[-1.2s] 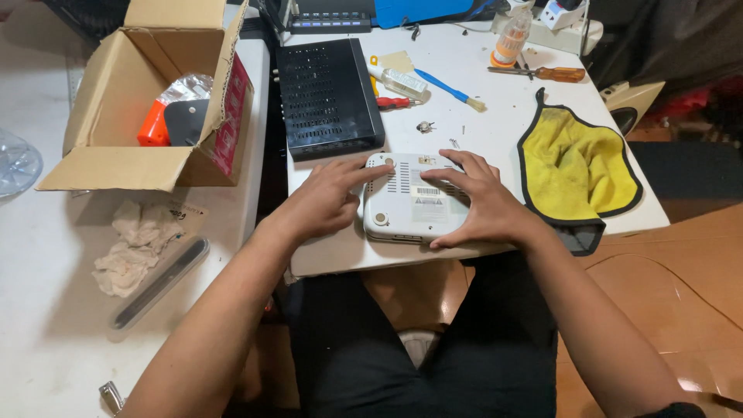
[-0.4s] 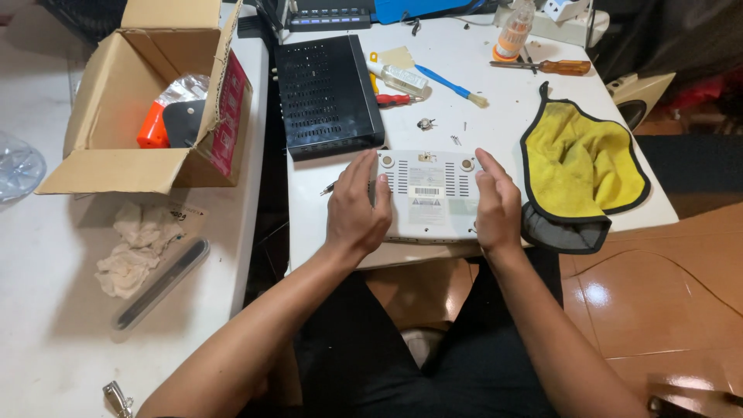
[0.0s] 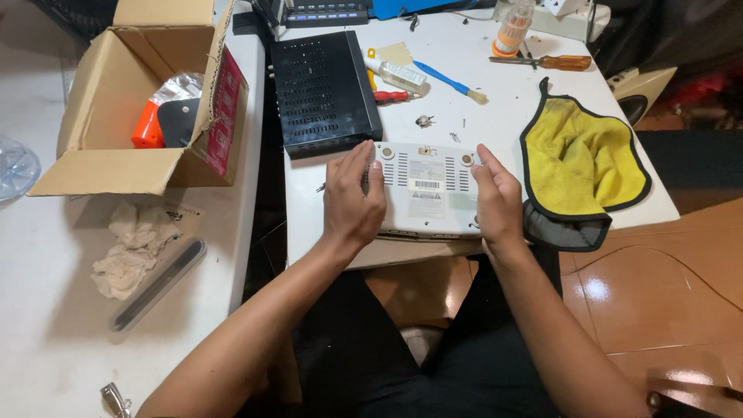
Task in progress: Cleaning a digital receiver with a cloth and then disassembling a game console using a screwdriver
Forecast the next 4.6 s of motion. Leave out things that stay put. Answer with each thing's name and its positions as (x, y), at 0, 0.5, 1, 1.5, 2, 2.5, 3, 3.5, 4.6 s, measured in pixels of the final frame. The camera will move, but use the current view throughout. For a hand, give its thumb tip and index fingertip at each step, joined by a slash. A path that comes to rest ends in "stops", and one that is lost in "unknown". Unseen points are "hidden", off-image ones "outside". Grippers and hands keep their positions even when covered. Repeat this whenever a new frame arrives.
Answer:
white plastic console bottom cover: (426, 188) (425, 185) (426, 186) (449, 141) (532, 123) (528, 127) (525, 114) stops
metal shielding plate: hidden hidden hidden (424, 191) (424, 191) (424, 191) (419, 187) (420, 187) (430, 176)
left hand: (376, 164)/(373, 143) (368, 160)/(371, 136) (363, 163)/(360, 127) (341, 135)/(350, 121) (391, 194)/(392, 164) (379, 179)/(382, 164) (366, 178)/(364, 168) (366, 179)/(365, 165) (367, 160)/(368, 143)
right hand: (471, 170)/(477, 146) (467, 172)/(476, 136) (480, 178)/(503, 137) (507, 139)/(489, 130) (537, 167)/(511, 143) (507, 190)/(503, 145) (473, 200)/(468, 183) (472, 208)/(475, 188) (493, 190)/(495, 187)

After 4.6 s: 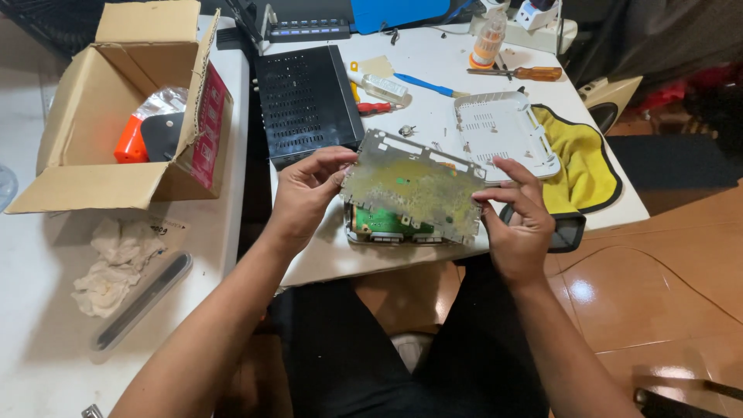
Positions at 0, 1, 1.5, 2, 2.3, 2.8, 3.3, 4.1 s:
metal shielding plate: (413, 186) (507, 149) stops
green circuit board: (395, 222) (395, 222) (415, 197) (408, 199) (404, 201) (400, 203) (405, 203) (409, 197)
left hand: (352, 171)/(352, 155) (403, 220)/(413, 197) (374, 197)/(368, 166) (364, 192)/(358, 163) (359, 185)/(353, 161) (383, 247)/(372, 167) (381, 252)/(386, 165) (384, 251)/(379, 147)
right hand: (474, 197)/(476, 195) (528, 183)/(534, 176) (441, 220)/(446, 191) (442, 207)/(445, 176) (460, 199)/(455, 178) (440, 225)/(449, 183) (431, 250)/(440, 184) (433, 250)/(453, 175)

